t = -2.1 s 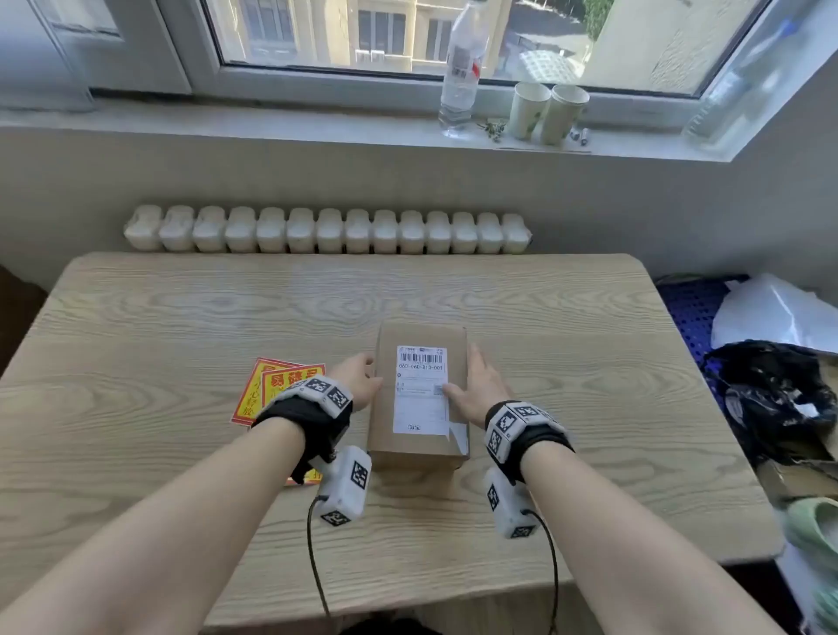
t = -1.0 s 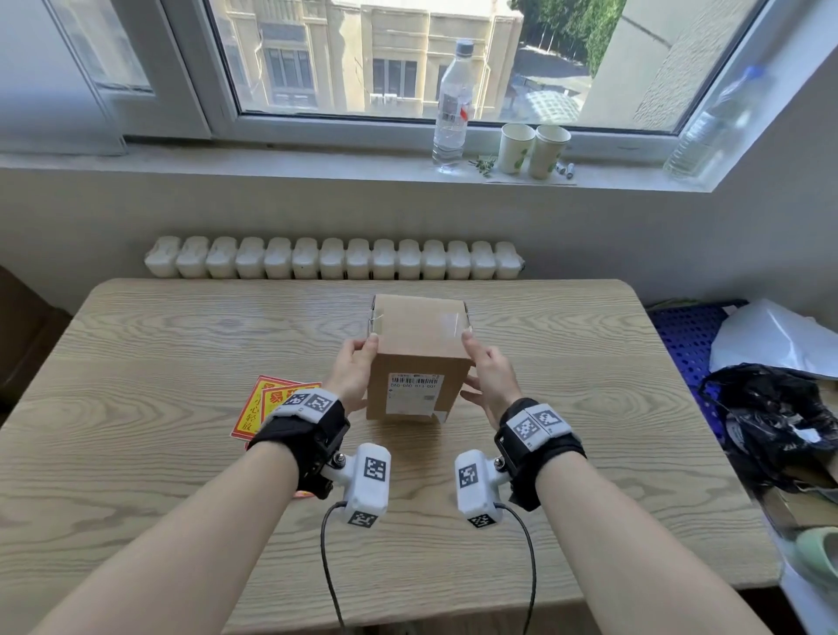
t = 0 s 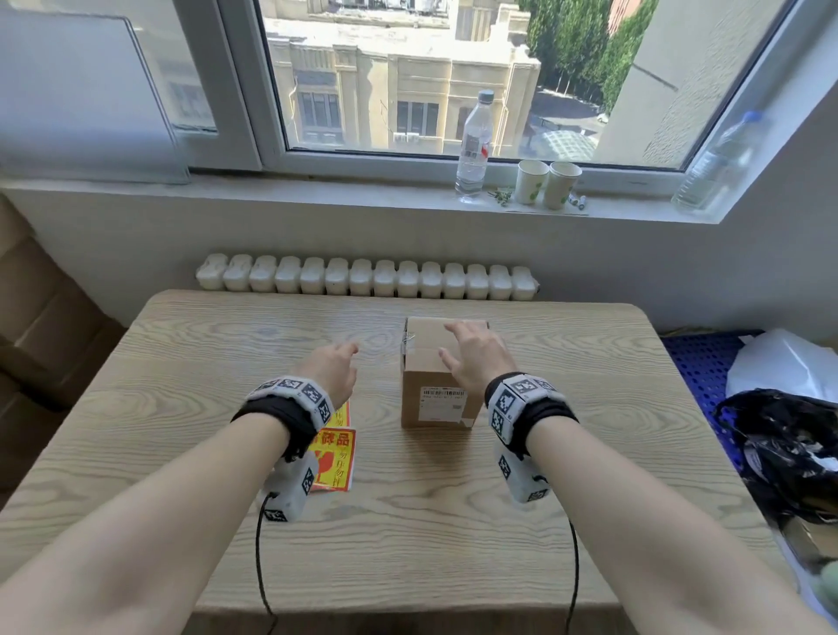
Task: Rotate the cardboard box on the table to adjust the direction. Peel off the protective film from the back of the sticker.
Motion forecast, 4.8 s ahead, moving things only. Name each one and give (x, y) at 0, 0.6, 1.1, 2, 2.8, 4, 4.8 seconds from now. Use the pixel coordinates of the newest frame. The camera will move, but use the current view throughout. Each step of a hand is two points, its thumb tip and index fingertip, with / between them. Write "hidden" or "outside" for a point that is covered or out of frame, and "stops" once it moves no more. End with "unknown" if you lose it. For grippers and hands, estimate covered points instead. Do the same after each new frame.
yellow and red fragile sticker: (329, 458) (308, 456) (318, 456) (304, 427) (317, 361) (334, 341) (327, 352)
left hand: (353, 362)/(354, 345) (281, 446)/(289, 433) (288, 484)/(305, 459) (308, 408)/(308, 400) (321, 332)/(326, 326) (332, 312)/(335, 323) (319, 315)/(323, 323)
right hand: (440, 345)/(446, 319) (333, 435)/(332, 407) (344, 454)/(347, 422) (326, 396)/(319, 399) (320, 333)/(322, 319) (346, 335)/(324, 319) (331, 341)/(318, 323)

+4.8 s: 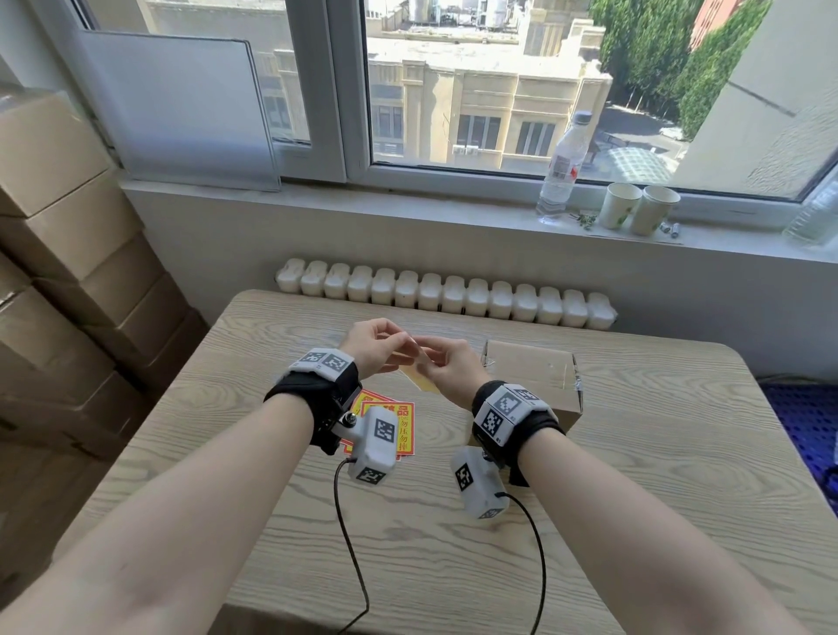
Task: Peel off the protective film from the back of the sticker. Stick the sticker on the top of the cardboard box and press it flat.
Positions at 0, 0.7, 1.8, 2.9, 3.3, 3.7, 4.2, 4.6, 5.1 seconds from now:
yellow and red fragile sticker: (419, 374) (418, 374) (469, 325) (436, 343) (446, 328) (458, 330) (459, 345) (495, 352) (528, 352)
white sticker backing film: hidden hidden (370, 348) (404, 456) stops
left hand: (407, 334)/(411, 342) (409, 339)/(405, 349) (331, 353)/(332, 351) (387, 393)/(390, 387) (436, 335)/(428, 332) (442, 337)/(439, 329) (437, 326)/(443, 332) (468, 359)/(471, 320) (496, 341)/(493, 341)
right hand: (416, 360)/(402, 340) (409, 340)/(408, 345) (480, 303)/(477, 309) (443, 323)/(441, 328) (457, 309)/(447, 322) (457, 306)/(445, 321) (477, 335)/(485, 309) (518, 337)/(521, 335) (561, 338)/(561, 342)

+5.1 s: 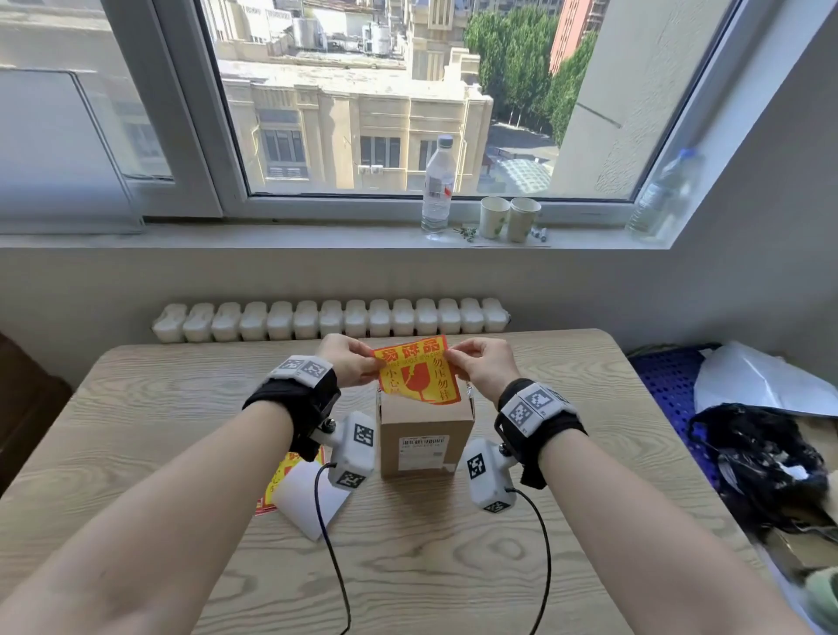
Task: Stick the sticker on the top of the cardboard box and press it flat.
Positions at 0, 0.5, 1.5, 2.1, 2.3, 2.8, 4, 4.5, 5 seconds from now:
yellow and red fragile sticker: (416, 371) (422, 382) (429, 378) (430, 381) (429, 385) (419, 392) stops
left hand: (384, 364)/(380, 366) (395, 373)/(387, 373) (401, 372)/(397, 375) (397, 370)/(390, 361) (404, 363)/(406, 355) (412, 398)/(408, 362) (404, 391)/(399, 355) (411, 407)/(407, 366) (410, 417)/(404, 375)
right hand: (445, 352)/(446, 355) (443, 363)/(451, 373) (445, 373)/(453, 387) (446, 363)/(458, 377) (443, 361)/(442, 359) (428, 385)/(427, 360) (428, 386)/(431, 354) (414, 399)/(415, 364) (435, 416)/(431, 376)

